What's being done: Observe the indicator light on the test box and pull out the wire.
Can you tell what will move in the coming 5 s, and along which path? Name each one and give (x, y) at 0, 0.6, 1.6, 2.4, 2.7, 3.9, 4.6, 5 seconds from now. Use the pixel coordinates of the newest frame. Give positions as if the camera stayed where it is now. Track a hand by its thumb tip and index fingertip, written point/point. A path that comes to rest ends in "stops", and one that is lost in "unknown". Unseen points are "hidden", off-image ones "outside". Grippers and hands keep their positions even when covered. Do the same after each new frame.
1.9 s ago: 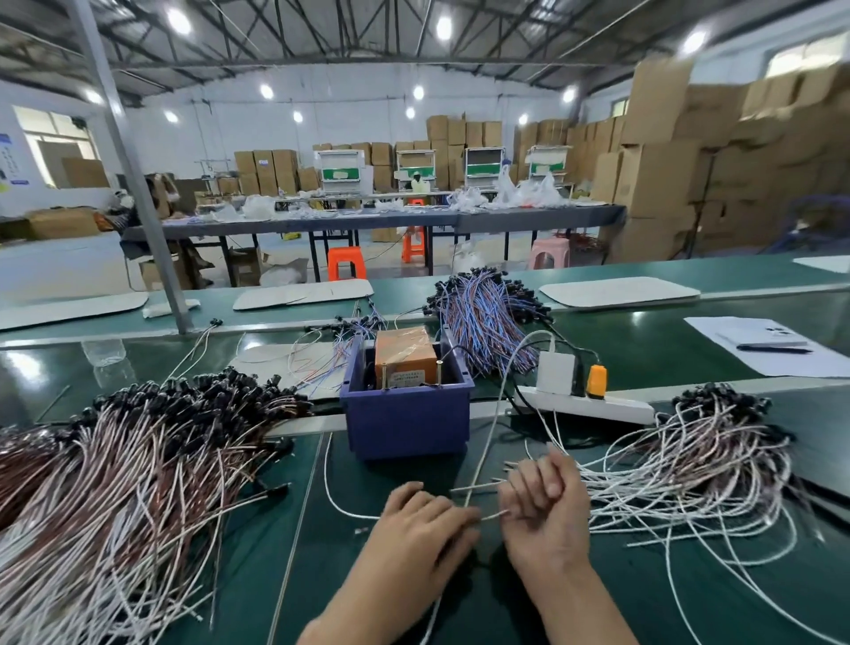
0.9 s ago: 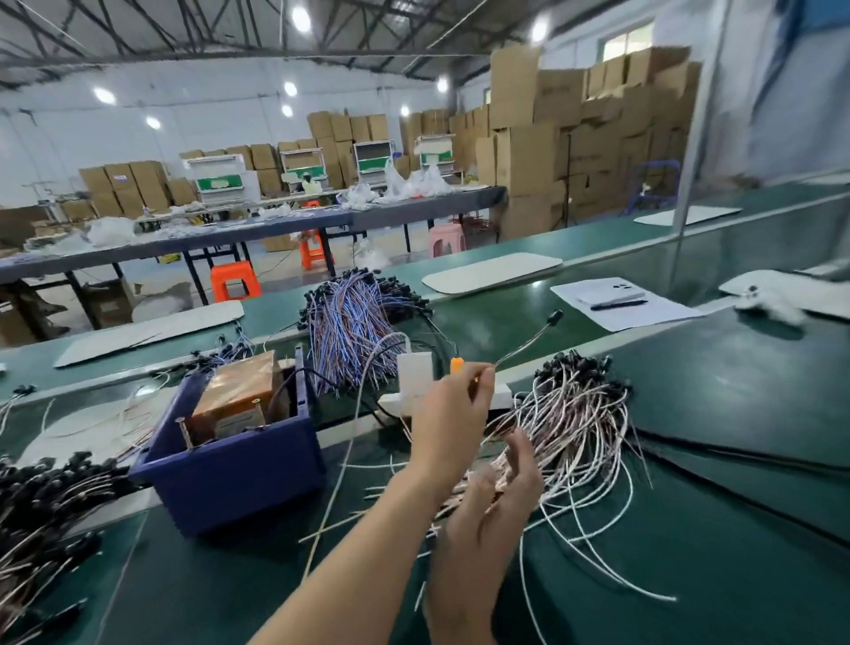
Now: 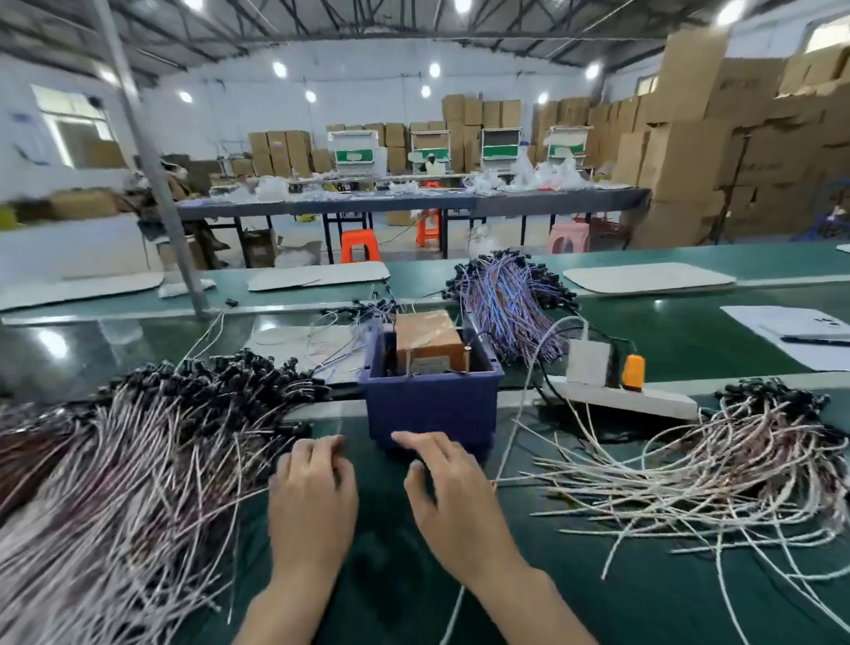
white and brown wire with black indicator light: hidden (278, 476) (444, 498) (424, 500) (426, 511) (430, 494) stops
left hand: (335, 467)/(338, 452) (323, 461)/(323, 437) (385, 437)/(388, 427) (414, 438)/(422, 415) (414, 440)/(422, 418) (354, 416)/(363, 423) (347, 424)/(354, 454) (350, 420)/(361, 426)
right hand: (411, 462)/(390, 429) (428, 461)/(404, 449) (477, 432)/(453, 421) (438, 441)/(408, 450) (423, 460)/(404, 456) (486, 417)/(489, 409) (499, 410)/(492, 400) (492, 410)/(491, 408)

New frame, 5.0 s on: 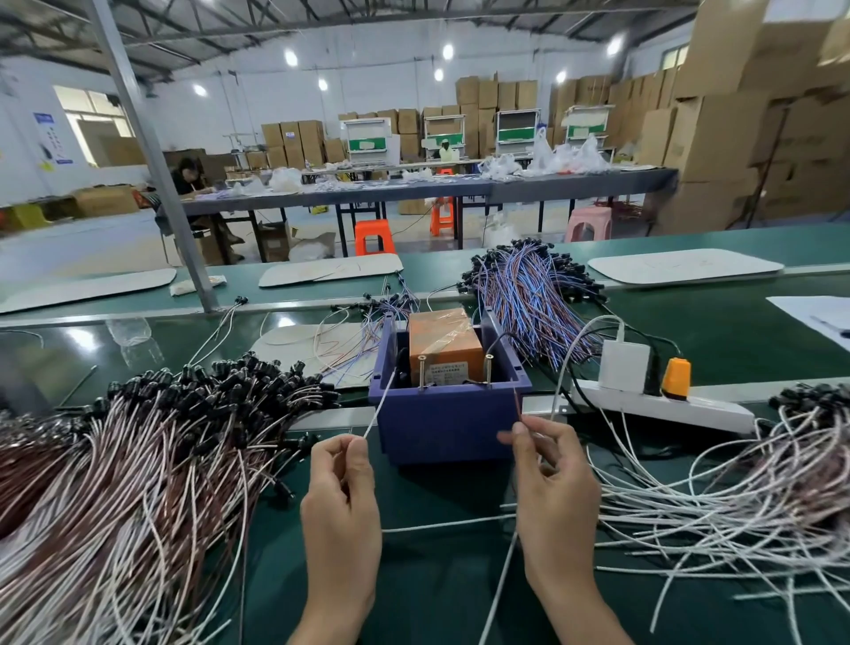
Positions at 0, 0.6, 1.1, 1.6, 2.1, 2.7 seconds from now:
white and brown wire with black indicator light: (449, 524) (450, 527) (453, 528) (454, 527) (453, 527) (461, 545)
left hand: (358, 442)/(371, 448) (370, 442)/(379, 455) (377, 445)/(384, 458) (379, 448)/(383, 457) (371, 442)/(379, 460) (385, 460)/(374, 414)
right hand: (520, 428)/(519, 427) (513, 421)/(510, 418) (519, 422)/(512, 416) (512, 421)/(506, 417) (515, 421)/(508, 417) (527, 438)/(496, 445)

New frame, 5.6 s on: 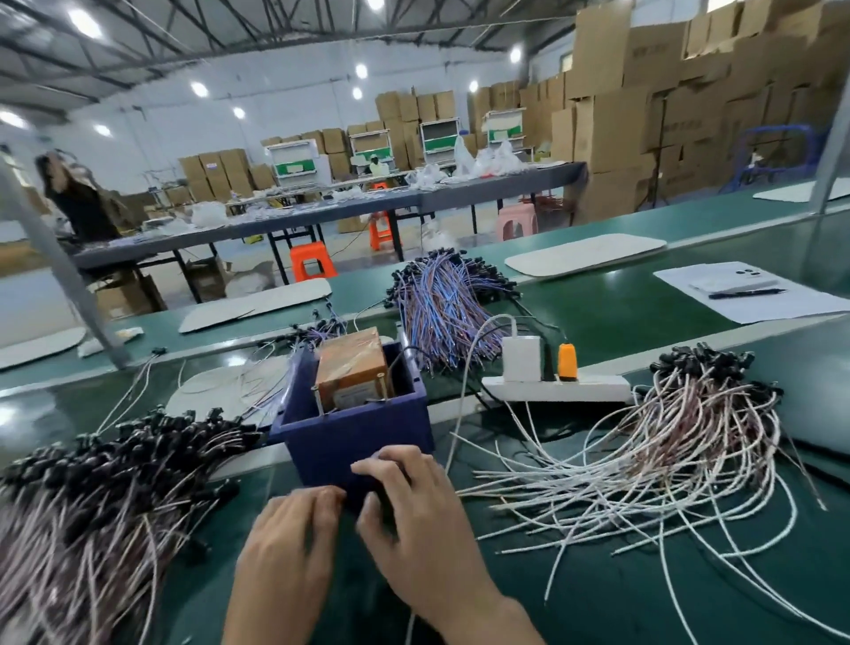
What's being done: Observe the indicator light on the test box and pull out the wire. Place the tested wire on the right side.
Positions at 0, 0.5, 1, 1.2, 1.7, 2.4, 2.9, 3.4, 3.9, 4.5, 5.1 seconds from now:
white and brown wire with black indicator light: hidden hidden hidden (165, 565) (282, 540) (348, 512) (346, 497) (356, 494) (353, 498) outside (374, 636)
left hand: (329, 487)/(342, 491) (230, 540)/(227, 528) (223, 520)/(208, 490) (221, 523)/(219, 503) (396, 553)/(407, 487) (376, 525)/(376, 473) (300, 513)/(313, 462) (244, 493)/(251, 464) (178, 501)/(176, 486) (353, 509)/(377, 528) (330, 493)/(365, 486)
right hand: (369, 499)/(358, 465) (388, 504)/(362, 493) (395, 505)/(364, 502) (397, 499)/(365, 498) (393, 453)/(358, 453) (460, 432)/(443, 422) (474, 416)/(456, 415) (505, 416)/(474, 419) (537, 423)/(529, 412) (541, 435)/(561, 484) (361, 493)/(343, 501)

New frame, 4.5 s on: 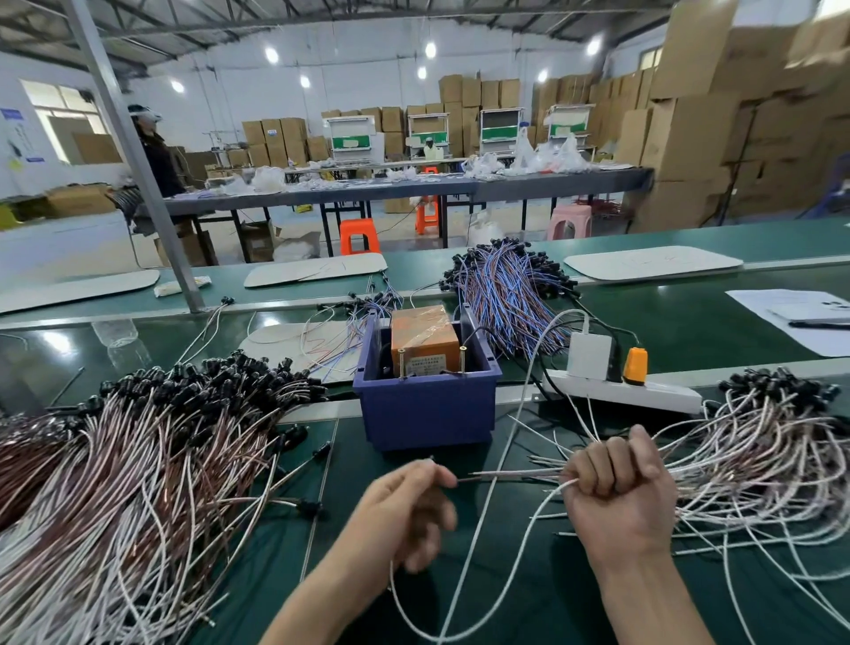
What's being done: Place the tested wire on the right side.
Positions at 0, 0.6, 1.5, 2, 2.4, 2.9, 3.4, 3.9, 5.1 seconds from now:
white and brown wire with black indicator light: (478, 622) (448, 579) (437, 619) (437, 585) (441, 542) (441, 544) (444, 546) (444, 547) (474, 511)
left hand: (433, 465)/(451, 487) (415, 446)/(447, 446) (333, 430)/(347, 425) (345, 426)/(353, 424) (363, 399)/(367, 401) (380, 403)/(377, 403) (384, 405)/(382, 407) (386, 406)/(384, 406) (512, 496)/(520, 460)
right hand: (622, 429)/(642, 477) (442, 451)/(422, 457) (489, 432)/(479, 437) (502, 422)/(490, 424) (497, 408)/(493, 406) (488, 417)/(487, 421) (488, 419)/(486, 425) (478, 423)/(484, 424) (528, 434)/(501, 428)

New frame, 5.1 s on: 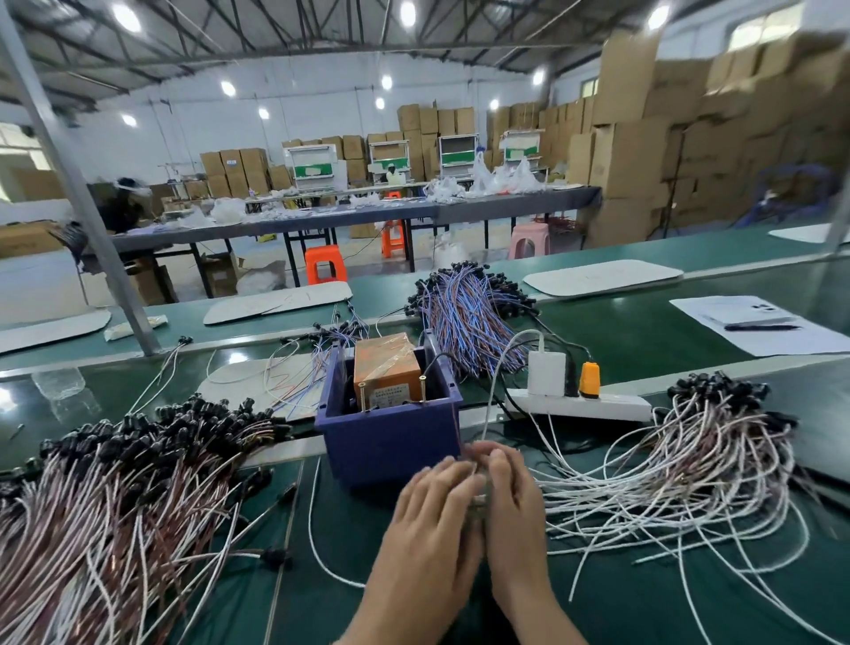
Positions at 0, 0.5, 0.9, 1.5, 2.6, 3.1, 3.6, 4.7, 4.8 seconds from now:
white and brown wire with black indicator light: (445, 539) (495, 526) (488, 431) (624, 441) hidden hidden hidden hidden hidden
white and brown wire with black indicator light: hidden hidden hidden hidden hidden (361, 608) (381, 520) (411, 508) (411, 507)
left hand: (480, 520)/(487, 482) (497, 546)/(500, 543) (505, 430)/(524, 427) (622, 441)/(639, 440) (276, 512)/(280, 497) (470, 540)/(476, 525) (415, 512)/(412, 510) (391, 501)/(392, 487) (392, 501)/(392, 485)
right hand: (493, 454)/(467, 451) (620, 434)/(588, 422) (662, 444)/(682, 416) unknown

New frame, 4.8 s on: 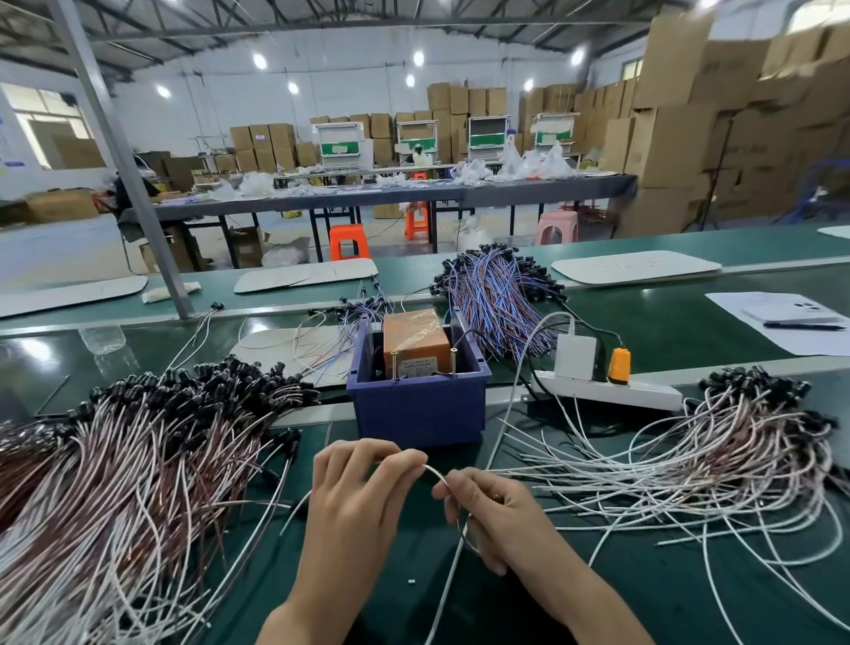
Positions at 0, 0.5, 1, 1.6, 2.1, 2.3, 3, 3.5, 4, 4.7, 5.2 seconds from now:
white and brown wire with black indicator light: (436, 473) (405, 450) (409, 518) (426, 533) (422, 532) (422, 533) (423, 539) (424, 540) (422, 537) (444, 510) (488, 506)
left hand: (418, 466)/(418, 452) (349, 433)/(385, 434) (332, 440)/(332, 480) (347, 438)/(365, 424) (365, 437)/(366, 410) (363, 437)/(365, 412) (365, 441)/(371, 425) (367, 444)/(372, 426) (361, 441)/(369, 424) (491, 514)/(489, 475) (494, 505)/(486, 505)
right hand: (452, 470)/(429, 495) (460, 461)/(439, 472) (470, 454)/(452, 460) (502, 416)/(483, 416) (478, 410)/(468, 395) (477, 409)/(473, 391) (471, 408)/(464, 390) (471, 411)/(464, 388) (473, 411)/(464, 390) (547, 417)/(496, 412) (618, 428)/(580, 419)

